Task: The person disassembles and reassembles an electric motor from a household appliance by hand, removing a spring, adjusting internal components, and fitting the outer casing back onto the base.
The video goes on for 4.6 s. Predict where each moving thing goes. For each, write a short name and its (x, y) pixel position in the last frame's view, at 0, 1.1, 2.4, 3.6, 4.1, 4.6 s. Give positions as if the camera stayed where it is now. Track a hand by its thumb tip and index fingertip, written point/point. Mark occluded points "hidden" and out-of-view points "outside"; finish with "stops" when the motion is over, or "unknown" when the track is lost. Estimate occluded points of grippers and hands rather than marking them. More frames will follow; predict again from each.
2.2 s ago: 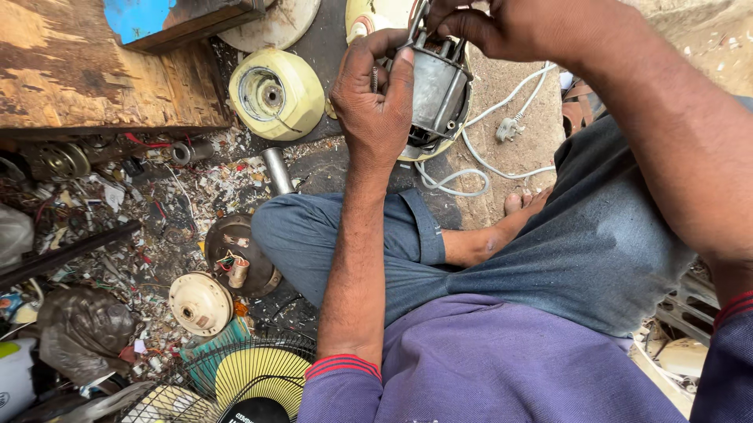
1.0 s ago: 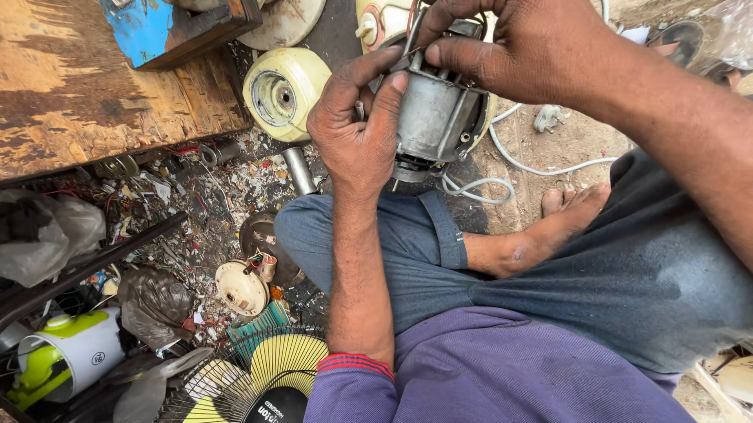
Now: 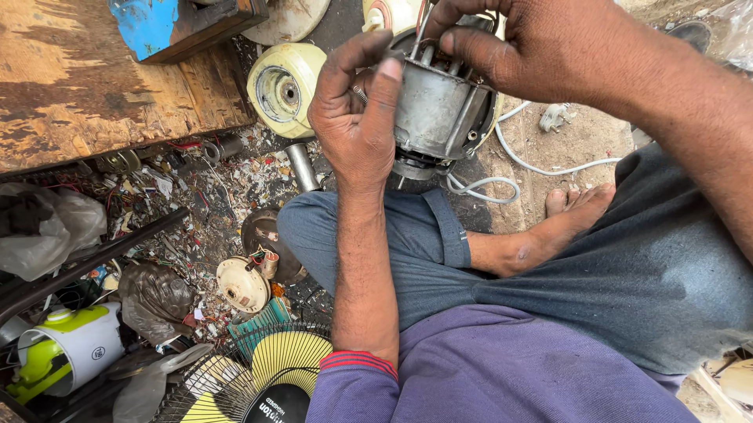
grey metal electric motor: (431, 108) (441, 110) (455, 104) (460, 100) (463, 108) (446, 104)
left hand: (389, 70)/(382, 49) (411, 47)/(405, 48) (429, 37)/(415, 13) (434, 62)/(443, 43) (435, 53)/(435, 12) (429, 48)/(428, 33)
right hand: (445, 45)/(436, 29) (458, 63)/(475, 26) outside outside (468, 46)/(457, 30) (491, 13)/outside

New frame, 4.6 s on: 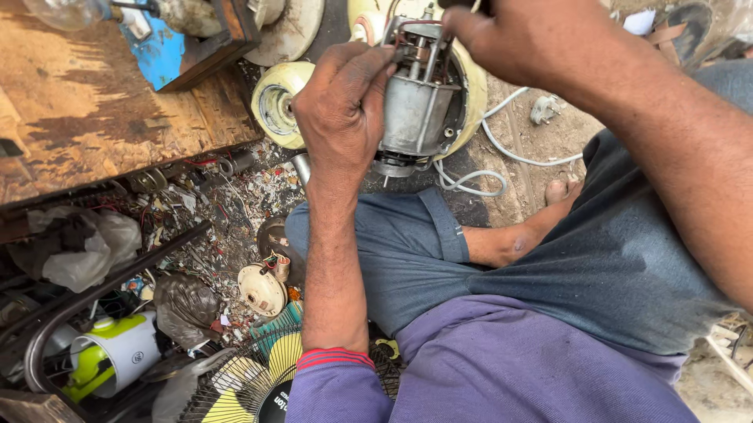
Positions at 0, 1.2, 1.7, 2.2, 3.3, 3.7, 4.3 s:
grey metal electric motor: (415, 108) (423, 109) (420, 109) (418, 111) (404, 108) (405, 107) (363, 117)
small metal coil spring: hidden hidden hidden (351, 84) (333, 87) (327, 88) (334, 142)
left hand: (392, 60)/(388, 48) (399, 56)/(400, 45) (391, 55)/(400, 44) (392, 55)/(383, 40) (357, 68)/(362, 41) (322, 89)/(323, 60) (325, 160)/(325, 146)

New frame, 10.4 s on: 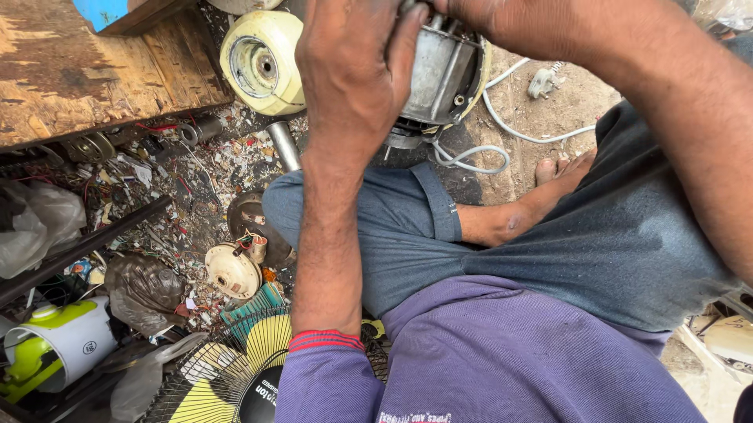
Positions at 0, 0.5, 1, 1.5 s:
grey metal electric motor: (438, 73) (435, 76) (430, 71) (411, 70)
left hand: (412, 15)/outside (406, 23)/(399, 8) (397, 20)/(387, 15) (357, 26)/(358, 3)

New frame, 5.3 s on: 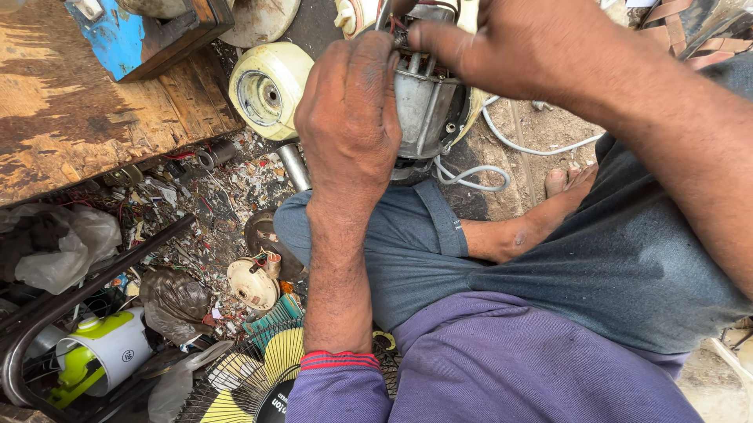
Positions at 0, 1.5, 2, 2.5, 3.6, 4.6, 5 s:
grey metal electric motor: (421, 108) (421, 112) (417, 113) (414, 113) (410, 109) (408, 100) (404, 103)
left hand: (390, 61)/(381, 37) (392, 54)/(387, 45) (394, 45)/(390, 38) (391, 47)/(388, 43) (391, 41)/(382, 31) (399, 45)/(390, 31) (384, 47)/(382, 33)

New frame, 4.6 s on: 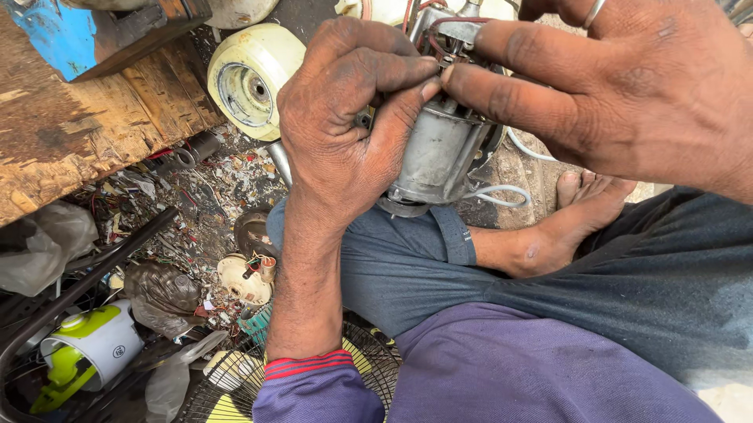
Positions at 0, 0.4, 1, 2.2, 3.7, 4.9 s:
left hand: (432, 82)/(425, 70) (410, 76)/(408, 60) (426, 77)/(419, 66) (433, 72)/(417, 58) (421, 87)/(416, 65) (448, 84)/(432, 61)
right hand: (530, 147)/(462, 66) (520, 116)/(457, 66) (540, 119)/(462, 63) (548, 112)/(475, 71) (556, 107)/(467, 87) (466, 85)/(456, 58)

